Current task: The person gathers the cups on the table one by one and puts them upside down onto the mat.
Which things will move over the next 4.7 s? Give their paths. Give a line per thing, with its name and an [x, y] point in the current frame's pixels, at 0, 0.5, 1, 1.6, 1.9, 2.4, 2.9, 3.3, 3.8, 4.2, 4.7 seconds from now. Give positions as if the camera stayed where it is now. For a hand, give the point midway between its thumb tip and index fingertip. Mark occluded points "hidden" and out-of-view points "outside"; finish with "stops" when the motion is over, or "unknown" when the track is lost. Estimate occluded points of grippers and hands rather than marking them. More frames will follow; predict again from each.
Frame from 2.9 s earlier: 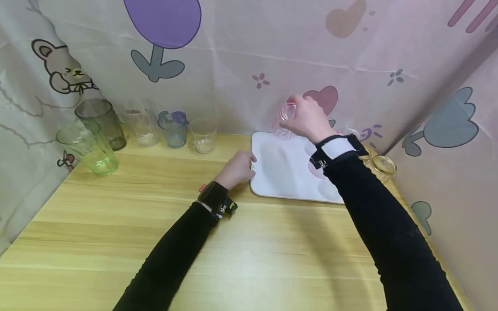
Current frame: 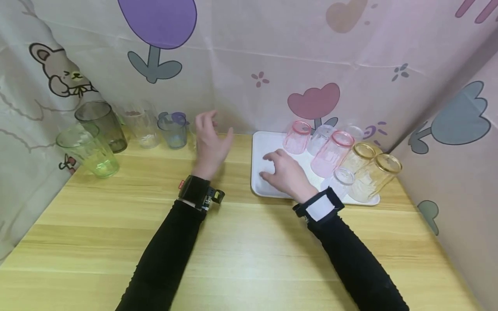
short clear cup: [197, 137] [197, 137] [203, 137] [203, 136] [203, 136] [216, 138] [237, 133] [260, 139] [265, 143] [275, 143] [289, 134]
left hand: [227, 119] [201, 121] [201, 131] [203, 133] [203, 132] [210, 125] [239, 125] [256, 128] [262, 131] [264, 141] [258, 155]
right hand: [266, 166] [260, 195] [261, 196] [260, 196] [261, 197] [260, 188] [272, 151] [273, 147] [272, 149] [280, 142] [297, 126]

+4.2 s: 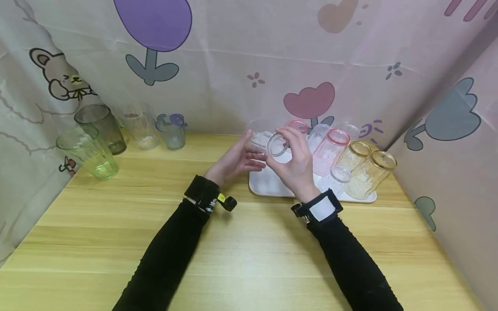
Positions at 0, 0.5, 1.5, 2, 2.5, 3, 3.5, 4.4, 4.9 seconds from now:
short clear cup: [270, 141] [283, 132] [290, 151] [291, 154] stops
left hand: [261, 140] [255, 154] [254, 169] [253, 173] [253, 173] [251, 155] [227, 121] [129, 111] [71, 127]
right hand: [276, 141] [292, 125] [295, 135] [295, 140] [297, 140] [292, 129] [264, 150] [254, 191] [258, 193]

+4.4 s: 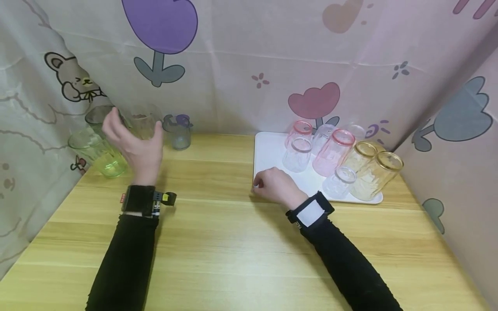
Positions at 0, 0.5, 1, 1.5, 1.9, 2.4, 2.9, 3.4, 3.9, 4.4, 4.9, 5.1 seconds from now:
tall green cup: [99, 153] [99, 153] [99, 153] [94, 150] [99, 149] [128, 135] [160, 128] [199, 135] [233, 149] [239, 154] [267, 136] [285, 132]
left hand: [136, 112] [82, 127] [84, 141] [88, 142] [93, 137] [102, 130] [147, 121] [186, 125] [215, 135] [228, 137] [246, 150] [256, 162]
right hand: [258, 190] [262, 193] [262, 194] [262, 193] [262, 193] [262, 193] [260, 191] [251, 159] [246, 158] [249, 160] [281, 135] [298, 123]

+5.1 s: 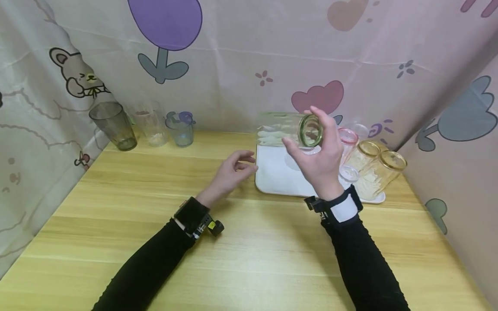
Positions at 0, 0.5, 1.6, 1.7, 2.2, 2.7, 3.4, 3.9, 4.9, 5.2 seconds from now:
tall green cup: [289, 130] [297, 151] [309, 169] [309, 168] [308, 169] [308, 169] [305, 166] stops
left hand: [258, 160] [269, 186] [272, 194] [271, 195] [271, 194] [272, 193] [234, 135] [157, 98] [106, 117] [105, 117]
right hand: [301, 122] [300, 134] [313, 153] [312, 153] [312, 154] [313, 153] [281, 144] [256, 180] [262, 188] [263, 189]

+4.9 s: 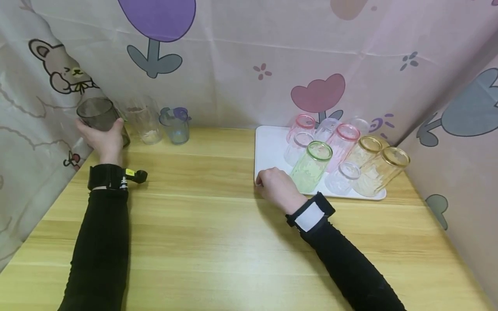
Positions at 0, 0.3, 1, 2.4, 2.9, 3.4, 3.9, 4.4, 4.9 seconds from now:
tall dark gray cup: [103, 122] [103, 121] [77, 108] [193, 111] [234, 140] [243, 141] [264, 124] [265, 110] [276, 116]
left hand: [94, 115] [94, 114] [57, 96] [180, 102] [226, 131] [235, 134] [270, 162] [275, 195] [275, 194]
right hand: [261, 188] [262, 188] [262, 188] [255, 164] [255, 152] [258, 148] [275, 115] [266, 89] [275, 98]

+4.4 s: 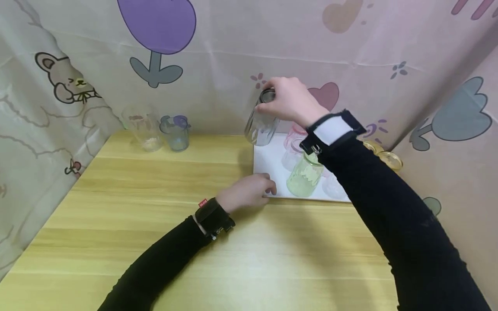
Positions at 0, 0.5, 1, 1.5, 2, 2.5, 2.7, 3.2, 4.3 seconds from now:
tall dark gray cup: [263, 117] [273, 122] [275, 131] stops
left hand: [274, 199] [274, 198] [273, 198] [273, 198] [268, 194] [246, 153] [229, 134] [147, 101] [137, 117]
right hand: [264, 97] [272, 106] [275, 115] [276, 113] [264, 87] [270, 128] [265, 153] [263, 187] [261, 195]

